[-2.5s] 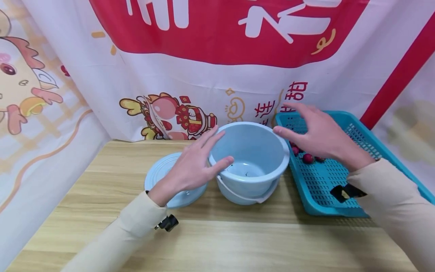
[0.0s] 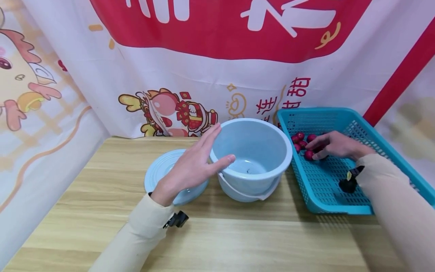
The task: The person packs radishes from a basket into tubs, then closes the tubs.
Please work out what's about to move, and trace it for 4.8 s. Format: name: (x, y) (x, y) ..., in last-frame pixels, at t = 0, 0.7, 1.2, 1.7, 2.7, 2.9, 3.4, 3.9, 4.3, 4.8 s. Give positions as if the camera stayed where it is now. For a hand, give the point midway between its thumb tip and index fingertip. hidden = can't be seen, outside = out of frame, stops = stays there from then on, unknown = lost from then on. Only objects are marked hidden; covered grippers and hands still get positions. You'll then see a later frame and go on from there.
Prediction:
red radish: (309, 155) (309, 155) (307, 149) (302, 140) (291, 122) (285, 120) (266, 122) (259, 129) (257, 133) (256, 137)
right hand: (306, 152) (305, 153) (302, 148) (298, 138) (290, 120) (283, 118) (264, 120) (255, 129) (255, 133) (254, 137)

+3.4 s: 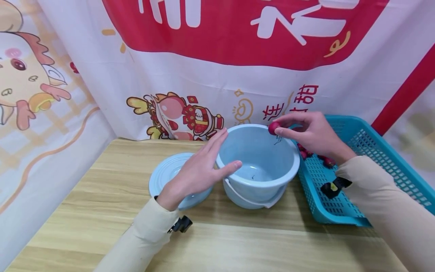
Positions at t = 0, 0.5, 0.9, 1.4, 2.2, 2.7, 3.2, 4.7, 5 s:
red radish: (274, 128) (266, 135) (264, 139) (263, 143) (263, 145) (263, 145) (262, 146) (238, 171) (238, 171)
right hand: (271, 126) (262, 134) (262, 139) (261, 143) (260, 145) (260, 145) (260, 146) (293, 121) (303, 119)

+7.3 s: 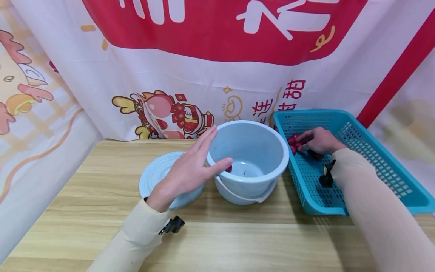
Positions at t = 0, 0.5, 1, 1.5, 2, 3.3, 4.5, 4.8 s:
red radish: (298, 145) (297, 138) (295, 121) (287, 116) (276, 119) (258, 138) stops
right hand: (293, 144) (294, 136) (289, 120) (283, 114) (273, 119) (255, 137) (253, 141) (253, 141)

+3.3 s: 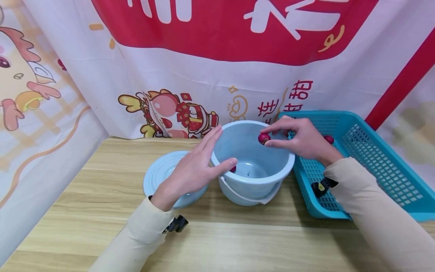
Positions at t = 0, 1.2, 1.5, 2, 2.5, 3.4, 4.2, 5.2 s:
red radish: (264, 138) (262, 141) (262, 141) (263, 141) (257, 168) stops
right hand: (260, 138) (259, 142) (259, 142) (259, 141) (259, 142) (264, 141) (309, 128) (325, 140)

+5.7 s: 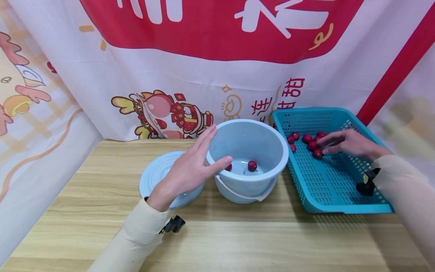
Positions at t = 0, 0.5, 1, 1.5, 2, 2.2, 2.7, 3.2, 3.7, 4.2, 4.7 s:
red radish: (317, 153) (316, 152) (316, 152) (313, 145) (310, 137) (308, 134) (302, 129) (295, 124) (287, 118) (267, 123) (254, 131)
right hand: (316, 147) (313, 151) (309, 152) (308, 145) (305, 136) (303, 132) (299, 126) (292, 121) (284, 115) (264, 122) (252, 130)

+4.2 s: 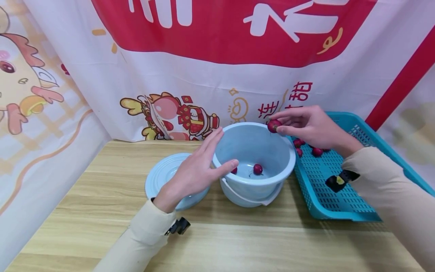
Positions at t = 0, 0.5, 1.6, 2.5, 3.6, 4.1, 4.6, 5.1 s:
red radish: (274, 126) (260, 134) (254, 142) hidden hidden hidden hidden hidden
right hand: (271, 125) (258, 133) (251, 143) (251, 144) (297, 121) (311, 120) (314, 128) (317, 139)

